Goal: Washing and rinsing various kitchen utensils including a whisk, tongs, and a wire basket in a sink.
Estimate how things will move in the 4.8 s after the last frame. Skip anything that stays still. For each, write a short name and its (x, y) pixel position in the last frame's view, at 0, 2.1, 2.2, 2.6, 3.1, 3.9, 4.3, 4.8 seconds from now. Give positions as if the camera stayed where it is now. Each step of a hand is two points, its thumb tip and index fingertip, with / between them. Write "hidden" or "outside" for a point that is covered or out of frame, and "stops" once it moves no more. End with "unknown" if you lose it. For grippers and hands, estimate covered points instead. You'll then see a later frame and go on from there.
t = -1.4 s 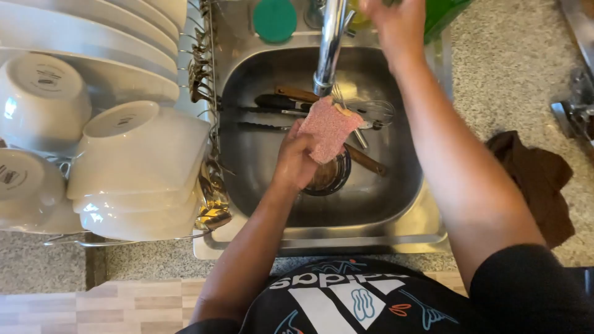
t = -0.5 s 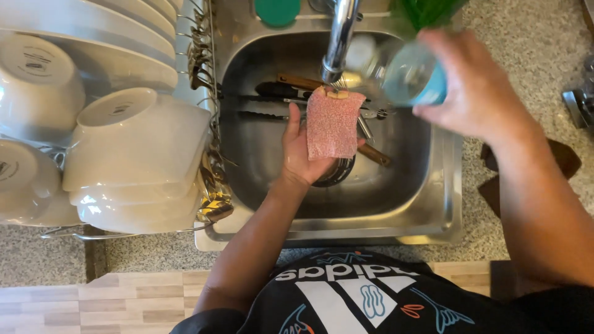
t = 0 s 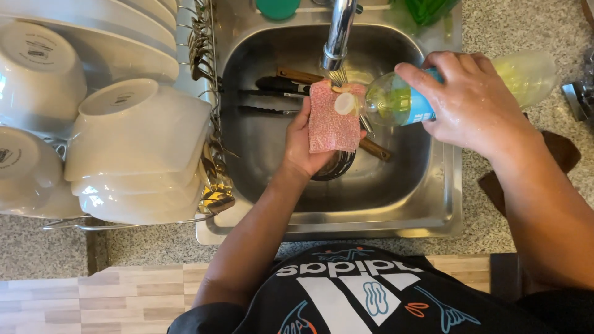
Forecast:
pink sponge cloth: (334, 121) (328, 137) (327, 130) (325, 114) (330, 120) (315, 151) (326, 159) (337, 167)
black wire basket with wooden base: (332, 162) (332, 162) (332, 162) (332, 162) (332, 162) (329, 154) (341, 147) (342, 149)
left hand: (308, 98)/(337, 88) (328, 107)/(329, 91) (332, 110)/(327, 96) (319, 94)/(330, 93) (316, 92)/(315, 85) (308, 129)/(311, 125) (319, 137)/(305, 131) (323, 133)/(321, 121)

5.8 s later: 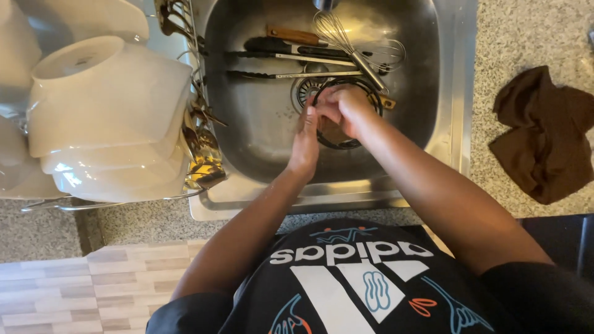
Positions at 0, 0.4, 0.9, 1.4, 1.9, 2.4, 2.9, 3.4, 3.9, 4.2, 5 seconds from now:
pink sponge cloth: (329, 104) (319, 153) (326, 156) (341, 147) (338, 137) (345, 136) (348, 142) (351, 148) (332, 138) (335, 132) (426, 92)
black wire basket with wooden base: (347, 112) (339, 134) (342, 125) (358, 117) (350, 119) (343, 120) (339, 122) (346, 120) (342, 121) (349, 117) (339, 113)
left hand: (310, 106)/(312, 98) (342, 104)/(341, 88) (328, 110)/(334, 103) (335, 105)/(337, 100) (329, 92)/(328, 95) (315, 99)/(312, 90) (323, 91)/(323, 80) (323, 95)/(323, 85) (325, 111)/(321, 103) (321, 112)/(323, 99) (373, 150)/(359, 108)
right hand: (320, 97)/(320, 93) (331, 156)/(329, 152) (345, 151)/(343, 153) (351, 134)/(347, 141) (339, 129)/(337, 129) (331, 129)/(320, 125) (308, 136)/(309, 135) (319, 150)/(322, 146) (327, 144)/(326, 133) (336, 136)/(335, 117) (432, 83)/(409, 94)

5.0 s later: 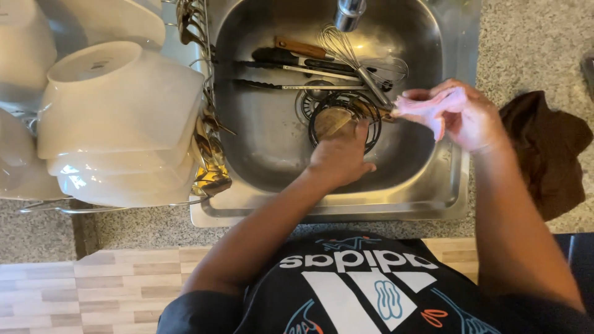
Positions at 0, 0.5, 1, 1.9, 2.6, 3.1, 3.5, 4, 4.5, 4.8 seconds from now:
pink sponge cloth: (432, 109) (339, 101) (339, 87) (320, 105) (314, 143) (320, 145) (335, 103) (379, 90) (340, 108) (357, 119)
black wire basket with wooden base: (344, 124) (317, 122) (332, 126) (330, 153) (341, 146) (338, 140) (337, 146) (352, 140) (333, 127) (280, 116)
left hand: (376, 162)/(363, 120) (338, 119)/(339, 113) (345, 154)/(347, 143) (341, 185)/(346, 143) (346, 178)/(347, 177) (346, 183)/(344, 176) (348, 182)/(348, 178) (343, 154)/(347, 131) (342, 158)/(347, 157) (304, 143)/(300, 155)
right hand: (438, 100)/(415, 110) (345, 101)/(339, 89) (333, 86)/(336, 75) (319, 115)/(313, 108) (306, 149)/(305, 141) (310, 154)/(310, 132) (331, 108)/(331, 105) (384, 86)/(370, 87) (350, 91)/(337, 105) (358, 97)/(355, 113)

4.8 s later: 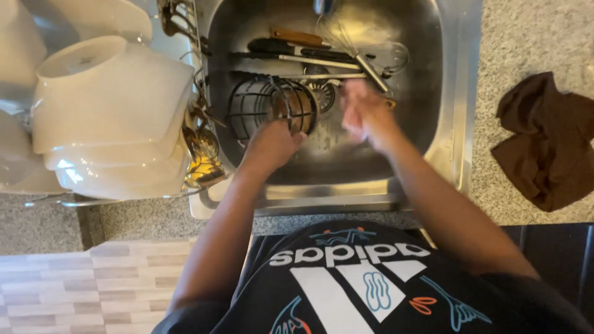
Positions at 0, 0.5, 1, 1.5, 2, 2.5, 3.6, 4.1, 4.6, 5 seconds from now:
pink sponge cloth: (353, 109) (356, 108) (359, 106) (344, 103) (352, 94) (344, 107) (368, 87) (329, 117) (364, 82) (357, 103)
all-steel whisk: (356, 55) (349, 57) (348, 85) (351, 102) (353, 117) (335, 106) (351, 112) (330, 147) (348, 115) (346, 126)
left hand: (297, 136)/(294, 148) (319, 140)/(295, 107) (341, 105)/(337, 94) (334, 116)/(339, 103) (361, 122)/(363, 111) (351, 133)/(338, 107) (350, 116)/(347, 142) (338, 121)/(346, 123) (345, 116)/(351, 136) (341, 131)/(337, 121)
right hand: (353, 88)/(350, 104) (350, 73)/(352, 49) (353, 103)/(356, 74) (354, 85)/(349, 82) (365, 79)/(355, 79) (340, 113)/(342, 109) (396, 66)/(359, 65) (321, 117)/(327, 89) (395, 52)/(358, 62) (347, 97)/(355, 94)

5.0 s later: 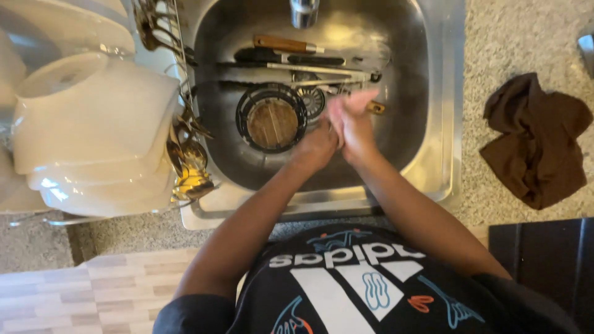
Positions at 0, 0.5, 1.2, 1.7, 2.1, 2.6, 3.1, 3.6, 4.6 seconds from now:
pink sponge cloth: (348, 107) (350, 46) (354, 87) (362, 84) (377, 49) (379, 77) (309, 125) (369, 39) (351, 132)
whisk with wooden handle: (321, 49) (321, 49) (332, 73) (343, 138) (331, 141) (339, 132) (331, 128) (329, 137) (332, 103)
left hand: (332, 135)/(328, 126) (335, 152)/(328, 139) (338, 107)/(327, 64) (342, 150)/(341, 129) (331, 152)/(327, 145) (332, 133)/(333, 158) (328, 151)/(333, 144) (333, 146)/(337, 124) (325, 105)/(324, 105)
right hand: (337, 101)/(346, 97) (345, 57)/(346, 35) (351, 90)/(358, 84) (357, 101)/(349, 84) (381, 44)/(370, 56) (417, 50)/(387, 47) (297, 125)/(315, 121) (370, 10)/(351, 32) (333, 134)/(337, 119)

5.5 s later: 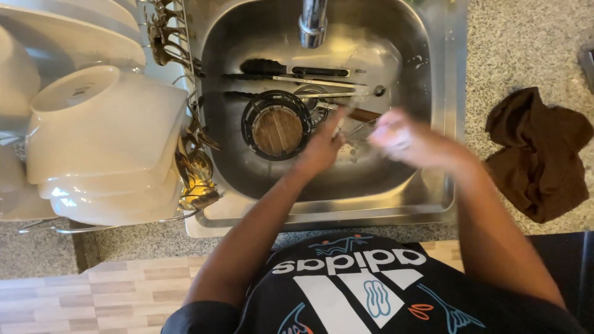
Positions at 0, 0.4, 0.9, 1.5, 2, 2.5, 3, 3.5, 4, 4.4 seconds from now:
pink sponge cloth: (388, 133) (345, 99) (340, 104) (332, 103) (390, 84) (374, 99) (371, 96) (368, 115) (362, 97) (391, 86)
whisk with wooden handle: (340, 122) (347, 139) (335, 155) stops
steel tongs with black tips: (303, 87) (303, 87) (312, 69) (313, 80) stops
metal scoop with wooden handle: (343, 110) (343, 110) (328, 103) (353, 135) (340, 129) (348, 140) (345, 134) (348, 143) (347, 136) (355, 129)
left hand: (342, 135)/(344, 105) (347, 146)/(347, 135) (340, 110)/(344, 115) (348, 125)/(357, 130) (335, 145)/(341, 150) (341, 151)/(338, 155) (332, 142)/(327, 144) (334, 165)/(326, 154) (351, 133)/(348, 147) (353, 151)/(337, 145)
right hand: (388, 154)/(380, 132) (359, 105)/(345, 100) (341, 125)/(342, 104) (340, 106)/(338, 104) (407, 75)/(383, 69) (354, 105)/(361, 90) (355, 109)/(355, 93) (367, 127)/(362, 134) (345, 101)/(344, 96) (372, 94)/(370, 80)

